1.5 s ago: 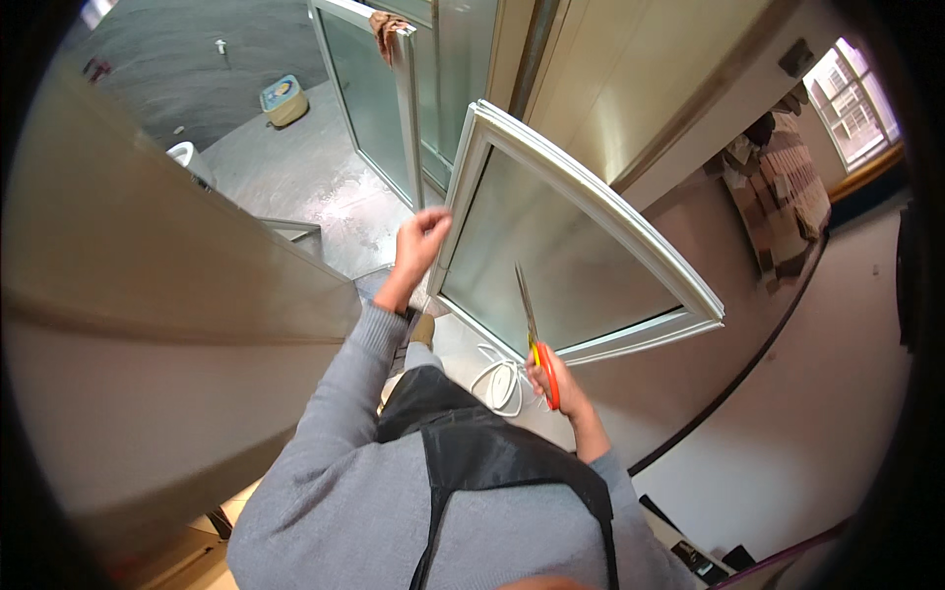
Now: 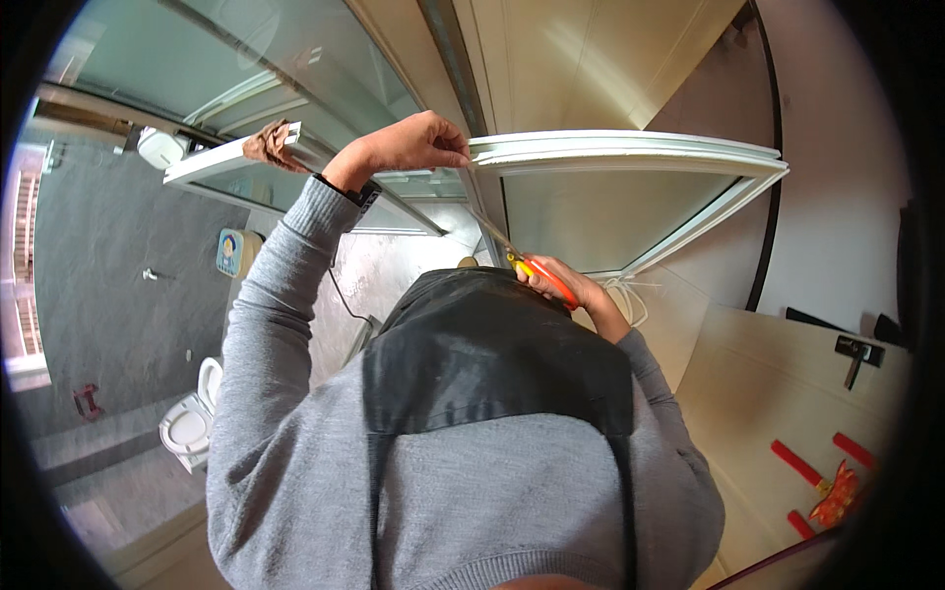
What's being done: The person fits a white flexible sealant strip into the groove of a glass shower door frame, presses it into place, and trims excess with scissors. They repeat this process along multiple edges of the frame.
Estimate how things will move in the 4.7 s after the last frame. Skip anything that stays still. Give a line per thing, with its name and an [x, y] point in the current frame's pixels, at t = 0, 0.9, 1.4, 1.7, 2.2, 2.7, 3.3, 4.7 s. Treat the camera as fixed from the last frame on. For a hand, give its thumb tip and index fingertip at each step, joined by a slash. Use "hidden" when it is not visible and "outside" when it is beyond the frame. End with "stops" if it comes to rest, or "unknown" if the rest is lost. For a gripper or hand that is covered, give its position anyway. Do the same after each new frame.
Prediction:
scissors with red and yellow handles: [518, 261] [483, 221] [477, 215] [473, 216] [478, 218] [474, 215] stops
left hand: [463, 163]/[463, 159] [461, 155]/[449, 154] [461, 156]/[449, 155] [458, 154]/[446, 155] [453, 161]/[444, 156] [449, 154]/[440, 151] [447, 158]/[439, 156] [432, 151]/[421, 145]
right hand: [522, 280]/[526, 275] [497, 237]/[482, 244] [479, 231]/[474, 236] [476, 230]/[470, 237] [481, 233]/[473, 238] [472, 229]/[475, 235] [476, 232]/[480, 244] [479, 228]/[472, 245]

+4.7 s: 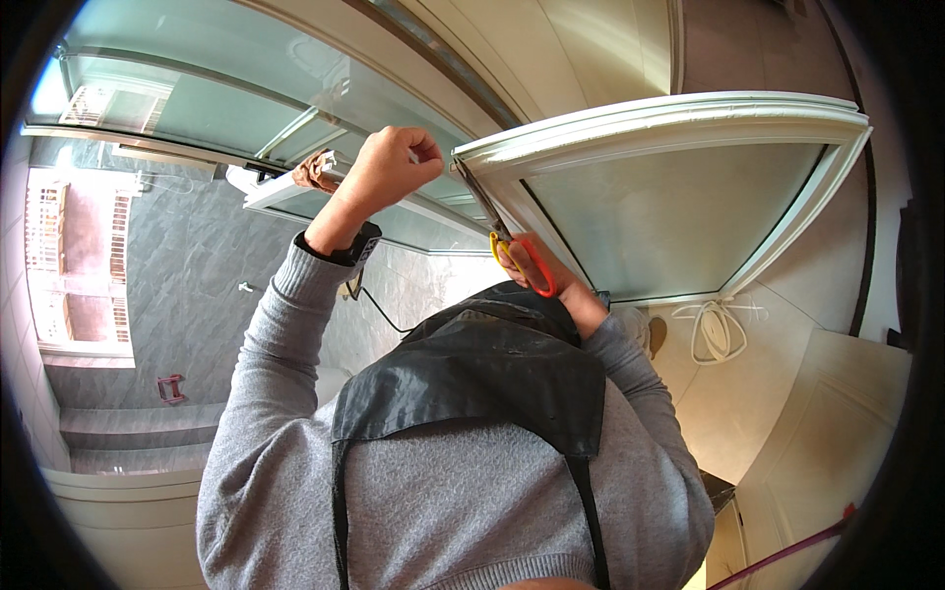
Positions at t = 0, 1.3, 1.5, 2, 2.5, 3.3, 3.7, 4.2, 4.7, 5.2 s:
scissors with red and yellow handles: [503, 236] [614, 231] [558, 158] [490, 143] [494, 144] [497, 139] [495, 145] [495, 143] stops
left hand: [439, 165]/[431, 161] [491, 179]/[474, 159] [496, 180]/[483, 157] [503, 178]/[486, 164] [503, 178]/[488, 162] [507, 178]/[490, 155] [508, 178]/[490, 159] [508, 175]/[488, 156] [505, 173]/[479, 161] [509, 172]/[477, 162]
right hand: [509, 245]/[513, 265] [576, 256]/[620, 246] [541, 200]/[574, 164] [496, 163]/[501, 131] [501, 161]/[506, 131] [503, 160]/[506, 133] [505, 161]/[506, 133] [505, 163]/[503, 130] stops

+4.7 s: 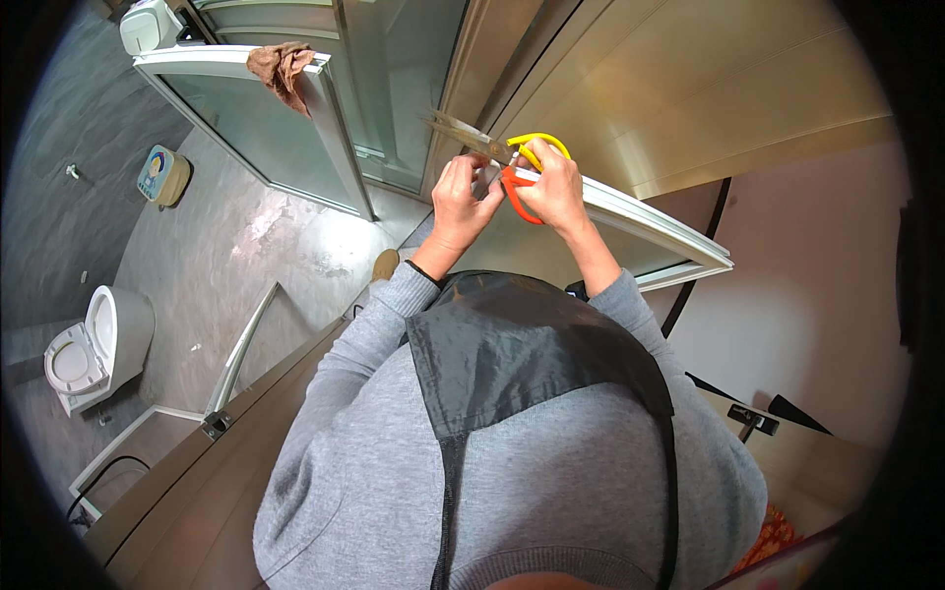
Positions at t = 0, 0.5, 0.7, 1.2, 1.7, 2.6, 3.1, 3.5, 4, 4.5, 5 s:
scissors with red and yellow handles: [503, 155] [507, 151] [507, 153] [508, 151] [506, 152] [503, 155] [508, 139] [505, 141] [515, 137] [633, 203] [642, 249]
right hand: [503, 175]/[519, 152] [504, 176]/[520, 149] [504, 175]/[521, 151] [508, 170]/[524, 149] [507, 170]/[520, 149] [501, 173]/[518, 150] [504, 165]/[521, 148] [498, 167]/[517, 146] [514, 164]/[523, 147] [609, 224]/[625, 211] [617, 260]/[633, 259]

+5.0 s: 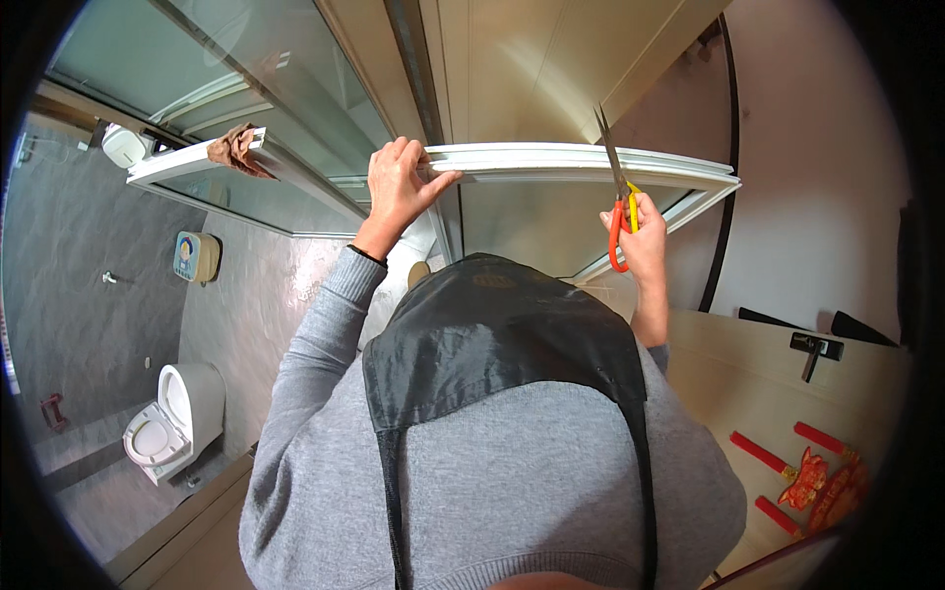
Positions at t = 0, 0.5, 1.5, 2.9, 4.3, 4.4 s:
scissors with red and yellow handles: [623, 195] [668, 221] [724, 303] [742, 290] [612, 286] [613, 287]
left hand: [457, 174]/[420, 167] [433, 171]/[426, 158] [512, 165]/[512, 151] unknown
right hand: [599, 214]/[617, 208] [642, 233]/[657, 227] [699, 302]/[710, 307] [734, 309]/[746, 298] [613, 293]/[619, 284] [613, 293]/[619, 285]

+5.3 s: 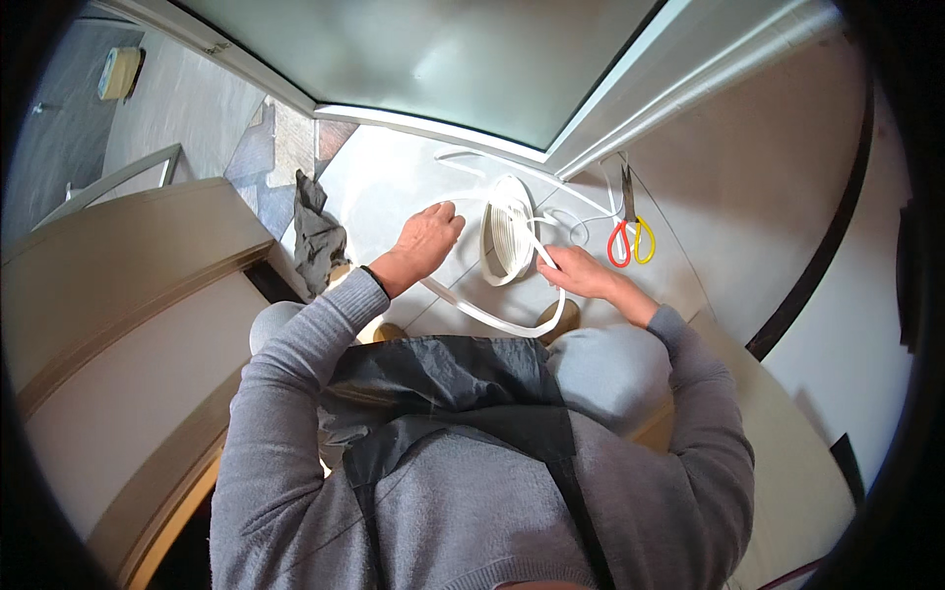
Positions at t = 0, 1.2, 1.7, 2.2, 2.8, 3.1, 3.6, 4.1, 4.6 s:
scissors with red and yellow handles: [631, 218] [631, 218] [631, 218] [631, 218] [631, 218] [631, 218] [631, 218] [628, 218] [630, 267]
coiled white sealant strip: [505, 248] [477, 268] [472, 289] [486, 338] [483, 327] [489, 313] [491, 310] [482, 304] [483, 309]
thin white backing tape: [509, 162] [532, 176] [532, 175] [479, 293] [556, 238] [561, 217] [543, 290] [527, 235] [527, 235]
left hand: [457, 247]/[456, 233] [478, 171]/[480, 154] [465, 232]/[464, 227] [412, 266]/[420, 257] [505, 270]/[519, 266] [497, 251]/[519, 261] [470, 225]/[490, 225] [460, 237]/[478, 227] [468, 243]/[484, 230]
right hand: [536, 263]/[542, 265] [546, 283]/[554, 279] [513, 327]/[517, 324] [533, 295]/[537, 298] [485, 297]/[484, 290] [569, 231]/[563, 218] [560, 294]/[550, 295] [624, 240]/[637, 228] [610, 269]/[624, 277]

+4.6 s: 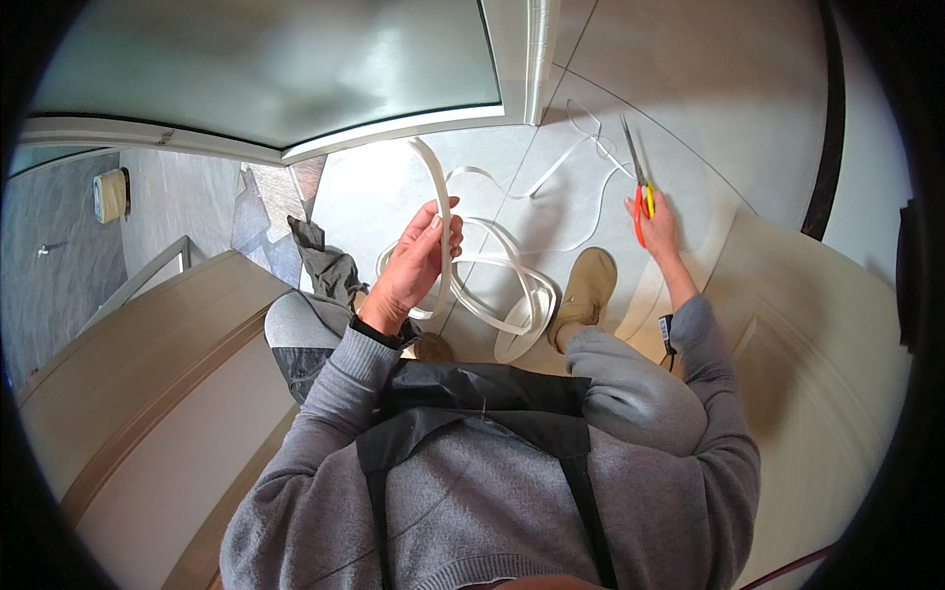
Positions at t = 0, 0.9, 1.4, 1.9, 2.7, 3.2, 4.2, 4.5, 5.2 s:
scissors with red and yellow handles: [642, 189] [645, 214] stops
coiled white sealant strip: [487, 283] [454, 289] [462, 294] [458, 297] [445, 290] [460, 288] [444, 283] [433, 287] [455, 290]
thin white backing tape: [505, 192] [460, 203] [472, 231] [467, 228] [451, 235] [462, 239] [405, 226] stops
left hand: [443, 219]/[459, 201] [420, 215]/[434, 207] [424, 222]/[453, 219] [407, 213]/[438, 210] [402, 207]/[421, 214] [377, 206]/[405, 212] [312, 217]/[339, 209] [358, 209]/[348, 199] [482, 256]/[478, 218]
right hand: [626, 201]/[645, 205] [464, 194]/[470, 210] [476, 226]/[483, 241] [474, 221]/[483, 225] [471, 244]/[473, 244] [490, 244]/[490, 246] [435, 266]/[431, 217] [448, 255]/[452, 208] [501, 236]/[496, 220]

